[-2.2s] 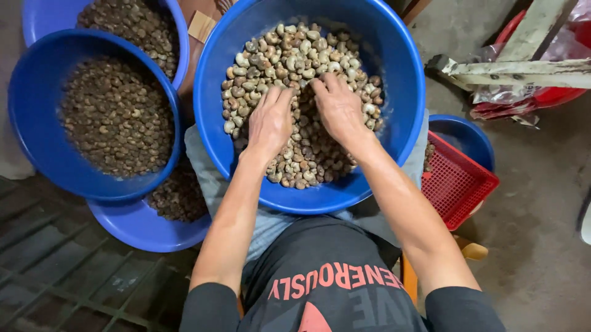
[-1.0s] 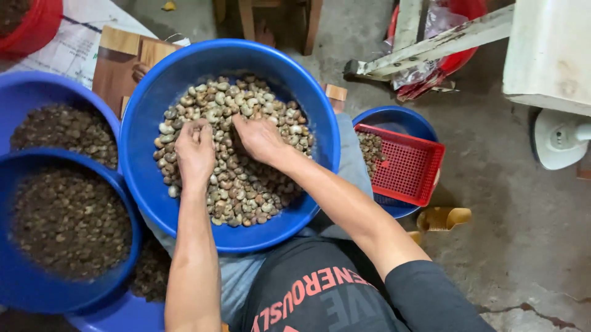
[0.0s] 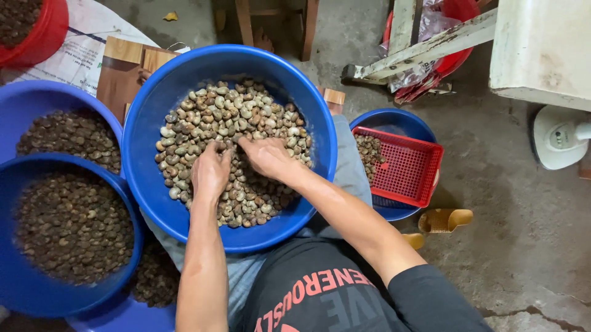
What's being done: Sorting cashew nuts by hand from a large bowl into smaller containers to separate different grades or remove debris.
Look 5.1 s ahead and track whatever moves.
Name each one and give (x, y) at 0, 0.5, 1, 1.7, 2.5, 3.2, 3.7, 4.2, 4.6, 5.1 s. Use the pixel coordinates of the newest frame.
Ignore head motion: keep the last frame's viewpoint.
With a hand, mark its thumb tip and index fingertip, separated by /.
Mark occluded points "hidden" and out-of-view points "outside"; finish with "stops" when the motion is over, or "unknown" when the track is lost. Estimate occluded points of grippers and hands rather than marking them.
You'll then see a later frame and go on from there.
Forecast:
handful of cashew nuts: hidden hidden (257, 147) (265, 148) (274, 150) hidden hidden (275, 152) (261, 170) (258, 179)
left hand: (233, 156)/(226, 149) (232, 160)/(226, 157) (234, 169)/(227, 161) (234, 171)/(227, 164) (195, 168)/(209, 170) (228, 165)/(223, 161) (211, 158)/(213, 155) (235, 151)/(225, 147) (232, 145)/(230, 147) (245, 173)/(243, 169)
right hand: (250, 154)/(245, 145) (251, 156)/(246, 149) (249, 125)/(242, 133) (248, 164)/(247, 157) (267, 123)/(264, 136) (249, 158)/(248, 147) (245, 151)/(248, 145) (273, 126)/(265, 139) (260, 138)/(246, 155) (249, 150)/(244, 162)

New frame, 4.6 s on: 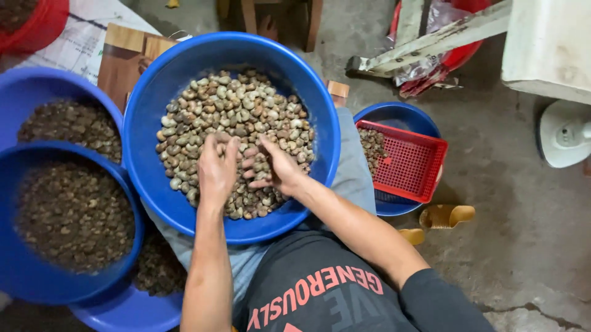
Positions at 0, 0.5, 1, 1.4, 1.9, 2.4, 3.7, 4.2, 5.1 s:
handful of cashew nuts: (261, 166) (258, 175) (395, 142) (401, 172) hidden hidden hidden hidden hidden
left hand: (233, 141)/(230, 143) (245, 170)/(243, 165) (243, 193)/(238, 184) (244, 198)/(241, 192) (230, 190)/(237, 184) (242, 201)/(235, 194) (223, 186)/(226, 183) (231, 198)/(222, 194) (239, 203)/(234, 195)
right hand: (261, 134)/(247, 151) (250, 146)/(244, 158) (402, 123)/(391, 128) (411, 157)/(409, 162) (302, 144)/(300, 134) (263, 179)/(263, 179) (253, 194)/(250, 188) (258, 198)/(256, 191) (250, 165)/(251, 181)

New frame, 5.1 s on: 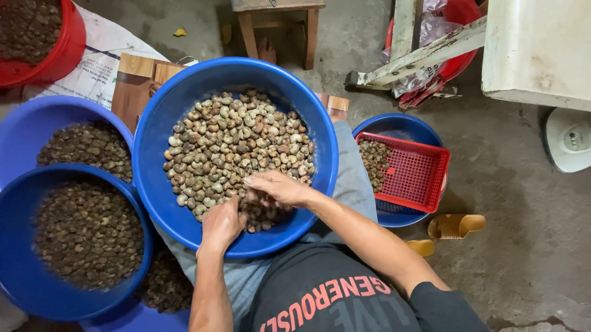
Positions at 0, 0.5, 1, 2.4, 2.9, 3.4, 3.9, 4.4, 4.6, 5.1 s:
handful of cashew nuts: (260, 198) hidden hidden hidden hidden hidden hidden hidden (255, 183) (263, 175)
left hand: (243, 214)/(237, 207) (249, 209)/(241, 206) (223, 191)/(232, 201) (229, 190)/(235, 202) (247, 196)/(243, 189) (213, 180)/(210, 177) (222, 183)/(213, 180) (225, 183)/(218, 185) (218, 175)/(216, 173) (248, 177)/(252, 169)
right hand: (250, 177)/(252, 193) (270, 204)/(267, 198) (268, 201)/(269, 196) (275, 189)/(273, 181) (265, 174)/(269, 167) (253, 166)/(259, 169) (240, 163)/(246, 170) (238, 183)/(242, 180) (242, 164)/(242, 175) (264, 151)/(253, 160)

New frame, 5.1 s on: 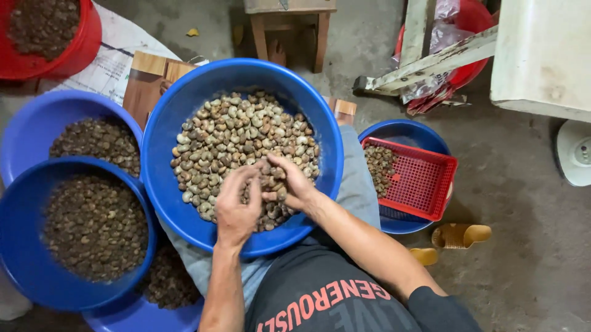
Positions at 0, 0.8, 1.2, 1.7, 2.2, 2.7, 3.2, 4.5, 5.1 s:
handful of cashew nuts: (271, 178) (403, 180) hidden hidden hidden hidden hidden hidden hidden
left hand: (256, 179)/(260, 171) (255, 203)/(249, 192) (254, 201)/(252, 195) (241, 191)/(249, 190) (260, 210)/(252, 199) (262, 199)/(257, 200) (250, 186)/(255, 191) (275, 198)/(271, 189) (276, 194)/(271, 190)
right hand: (272, 153)/(260, 162) (426, 165)/(419, 172) (350, 137)/(349, 123) (274, 191)/(271, 188) (277, 194)/(275, 192) (275, 190)/(275, 183) (272, 177)/(280, 172) (281, 153)/(283, 166) (289, 185)/(285, 178)

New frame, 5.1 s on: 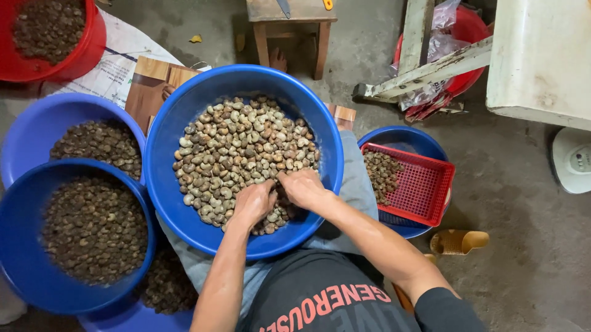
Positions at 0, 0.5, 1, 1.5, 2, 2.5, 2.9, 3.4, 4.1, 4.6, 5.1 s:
handful of cashew nuts: hidden hidden hidden hidden (287, 166) (280, 174) (274, 181) (267, 189) (373, 152) (397, 188) hidden
left hand: (275, 196)/(271, 191) (229, 189)/(242, 188) (268, 212)/(262, 204) (257, 176)/(250, 173) (233, 168)/(240, 168) (226, 174)/(223, 169) (231, 176)/(223, 177) (265, 178)/(266, 172) (260, 201)/(254, 195) (261, 213)/(258, 205) (266, 210)/(262, 206)
right hand: (289, 187)/(285, 180) (270, 180)/(275, 182) (279, 159)/(286, 159) (274, 166)/(280, 161) (280, 148)/(274, 148) (267, 175)/(272, 166) (258, 165)/(261, 167) (264, 162)/(255, 180) (381, 127)/(364, 137) (406, 166)/(411, 171) (285, 186)/(283, 179)

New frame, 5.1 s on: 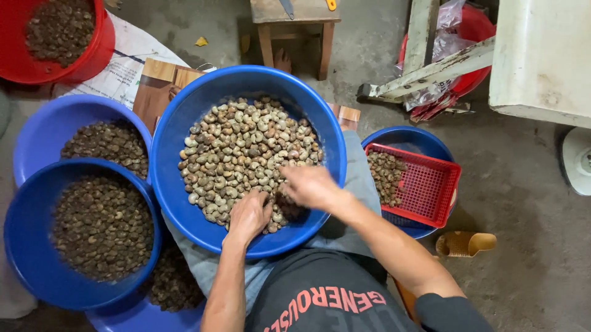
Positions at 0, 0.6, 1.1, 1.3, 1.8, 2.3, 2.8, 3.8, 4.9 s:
left hand: (270, 207)/(266, 204) (224, 197)/(232, 183) (250, 210)/(241, 208) (250, 215)/(243, 206) (258, 218)/(250, 214) (256, 227)/(248, 221) (250, 219)/(245, 221) (231, 182)/(226, 181) (225, 181)/(219, 175)
right hand: (289, 183)/(287, 177) (275, 206)/(277, 201) (277, 209)/(275, 204) (274, 212)/(271, 207) (274, 210)/(273, 205) (273, 215)/(271, 208) (276, 209)/(274, 203) (254, 169)/(260, 168) (248, 161)/(243, 164)

